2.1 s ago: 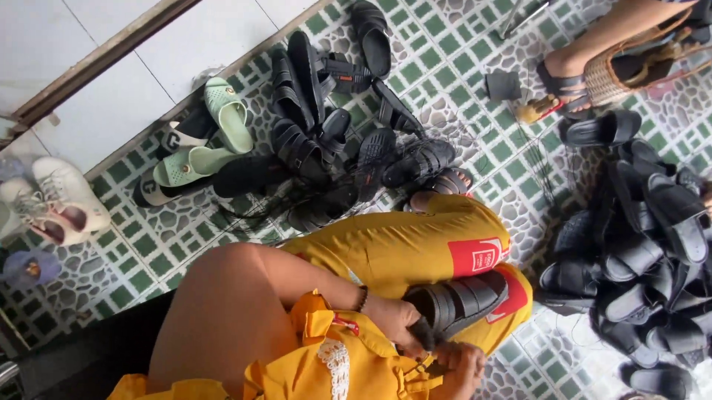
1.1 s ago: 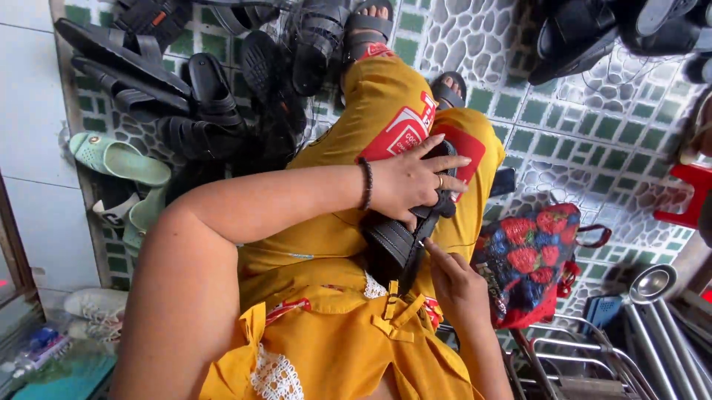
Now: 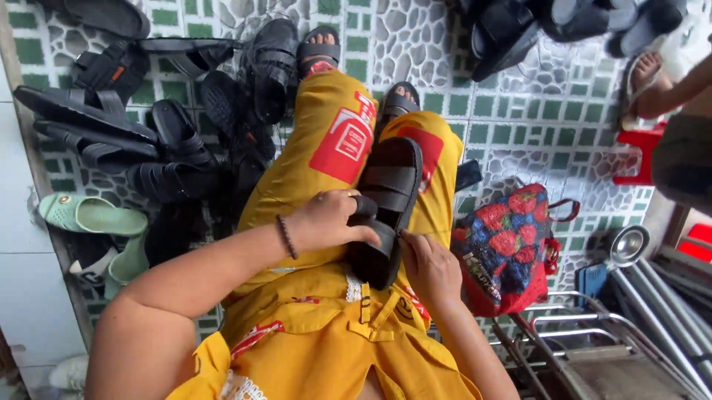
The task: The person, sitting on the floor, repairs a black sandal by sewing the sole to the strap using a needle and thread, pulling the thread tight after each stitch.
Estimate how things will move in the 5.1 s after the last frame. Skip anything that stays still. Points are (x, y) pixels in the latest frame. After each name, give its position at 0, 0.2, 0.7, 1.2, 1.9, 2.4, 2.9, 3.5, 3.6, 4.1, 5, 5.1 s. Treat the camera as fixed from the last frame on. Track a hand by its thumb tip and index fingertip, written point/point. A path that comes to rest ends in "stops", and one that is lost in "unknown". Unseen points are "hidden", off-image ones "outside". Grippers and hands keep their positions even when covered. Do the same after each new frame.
black strapped sandal: (385, 211) (383, 213) (388, 226) (383, 221) (381, 208) (384, 210) (392, 217) (437, 240) (439, 250) (389, 214) (421, 212) (417, 209)
sewing awl needle: (403, 237) (399, 237) (398, 242) (397, 247) (398, 251) (399, 245) (455, 262) (458, 275) (456, 280) (417, 245) (453, 274) (448, 273)
thin black thread: hidden hidden hidden hidden hidden hidden (428, 240) (395, 217) (393, 217) (381, 219) (359, 222) hidden
left hand: (380, 238)/(357, 215) (377, 264)/(354, 242) (363, 249)/(339, 208) (316, 181)/(310, 180) (367, 218)/(369, 226) (357, 235)/(361, 241) (348, 194)/(353, 186) (374, 229)/(367, 230) (379, 237)/(369, 241) (341, 241)/(339, 248) (346, 222)/(333, 221) (341, 228)/(334, 232)
right hand: (401, 244)/(403, 237) (398, 244)/(400, 235) (396, 253)/(401, 247) (396, 257)/(400, 245) (397, 256)/(397, 241) (402, 259)/(400, 242) (451, 278)/(450, 257) (450, 278)/(454, 275) (445, 276)/(448, 276) (411, 247)/(414, 228) (442, 273)/(447, 259) (414, 278)/(429, 251)

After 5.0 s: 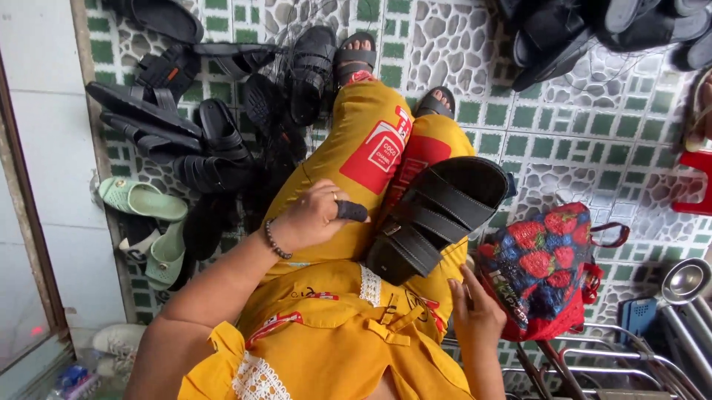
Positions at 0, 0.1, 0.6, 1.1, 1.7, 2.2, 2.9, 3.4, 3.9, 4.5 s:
black strapped sandal: (436, 219) (432, 215) (393, 218) (408, 223) (402, 220) (396, 214) (406, 216) (398, 204) (399, 206) (395, 227)
sewing awl needle: (466, 286) (461, 284) (438, 277) (416, 270) (472, 310) hidden hidden hidden hidden hidden
thin black thread: (373, 223) hidden hidden hidden (444, 247) hidden hidden hidden hidden hidden
left hand: (359, 222)/(346, 220) (354, 227)/(347, 231) (378, 216)/(366, 216) (392, 210)/(391, 219) (391, 209)/(388, 213) (244, 100)/(240, 103) (388, 203)/(398, 200) (432, 111)/(442, 106) (455, 117)/(469, 114) (141, 120)/(121, 132)
right hand: (454, 283)/(462, 269) (425, 285)/(444, 259) (385, 270)/(412, 253) (384, 278)/(411, 256) (467, 314)/(470, 296) (479, 258)/(485, 238) (422, 276)/(414, 273) (400, 235)/(400, 244) (418, 229)/(414, 238) (467, 245)/(466, 235)

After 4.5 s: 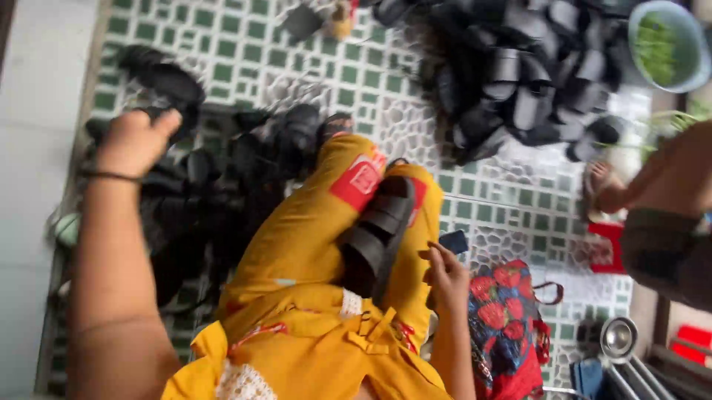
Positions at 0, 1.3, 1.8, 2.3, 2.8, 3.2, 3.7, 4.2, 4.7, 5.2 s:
black strapped sandal: (378, 237) (389, 237) (386, 241) (386, 243) (384, 242) (386, 242) (383, 230) (392, 230) (395, 226) (383, 218)
sewing awl needle: hidden hidden (421, 301) (394, 257) (394, 251) (400, 259) (390, 260) (395, 264) (424, 285) (389, 260)
thin black thread: hidden hidden hidden hidden hidden hidden (298, 219) (314, 228) (304, 223) (316, 227)
left hand: (182, 123)/(160, 131) (365, 254)/(358, 238) (250, 217)/(236, 195) (387, 246)/(419, 211) (389, 246)/(417, 213) (394, 249)/(402, 217) (363, 266)/(355, 253) (380, 253)/(370, 255) (391, 251)/(385, 245) (373, 261)/(366, 261)
right hand: (437, 250)/(436, 245) (390, 248)/(412, 235) (443, 281)/(436, 275) (402, 276)/(394, 256) (397, 265)/(393, 254) (396, 264)/(399, 260) (390, 266)/(392, 259) (391, 269)/(395, 256) (433, 309)/(426, 283) (392, 263)/(384, 256)

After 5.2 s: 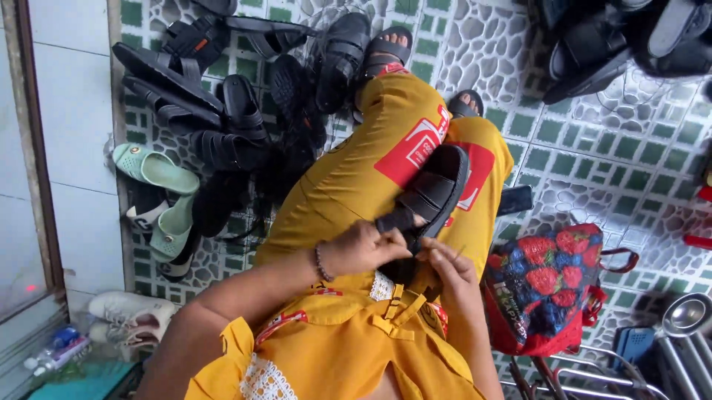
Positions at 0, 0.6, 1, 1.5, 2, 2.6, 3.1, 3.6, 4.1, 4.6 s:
black strapped sandal: (427, 206) (438, 212) (438, 212) (432, 198) (428, 212) (428, 218) (422, 212) (436, 204) (437, 206) (446, 209)
sewing awl needle: (429, 249) (603, 381) (455, 265) (451, 241) (458, 276) (439, 234) (436, 233) (439, 239) stops
thin black thread: (345, 208) hidden hidden hidden hidden (350, 159) (350, 159) (350, 159) (374, 182) (381, 181)
left hand: (409, 253)/(401, 253) (314, 130)/(304, 96) (407, 237)/(422, 221) (462, 151)/(470, 149) (328, 133)/(345, 140) (436, 225)/(476, 181) (439, 230)/(441, 200) (415, 256)/(401, 239) (423, 248)/(408, 244) (438, 240)/(434, 230)
right hand: (433, 254)/(423, 242) (653, 378)/(642, 381) (441, 260)/(447, 249) (442, 234)/(433, 238) (486, 267)/(479, 257) (448, 255)/(441, 232) (434, 240)/(440, 238) (437, 244)/(441, 232) (441, 248)/(442, 234) (446, 264)/(444, 241)

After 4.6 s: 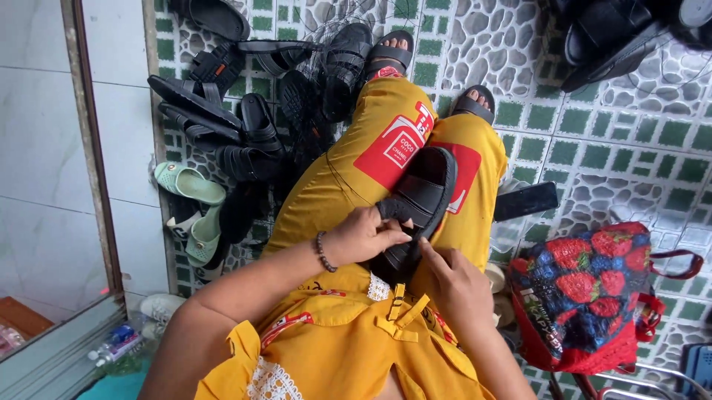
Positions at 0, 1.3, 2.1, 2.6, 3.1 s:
black strapped sandal: (414, 209) (382, 207) (401, 215) (395, 224) (402, 211)
sewing awl needle: (421, 241) (619, 385) (502, 311) (435, 269) (433, 256)
thin black thread: (345, 183) (285, 213) hidden hidden (345, 173)
left hand: (410, 241)/(407, 231) (209, 116)/(207, 101) (415, 203)/(422, 203) (423, 233)/(427, 220) (279, 143)/(260, 137)
right hand: (428, 267)/(423, 242) (642, 348)/(623, 349) (420, 245)/(412, 252) (462, 239)/(445, 240) (433, 257)/(429, 241)

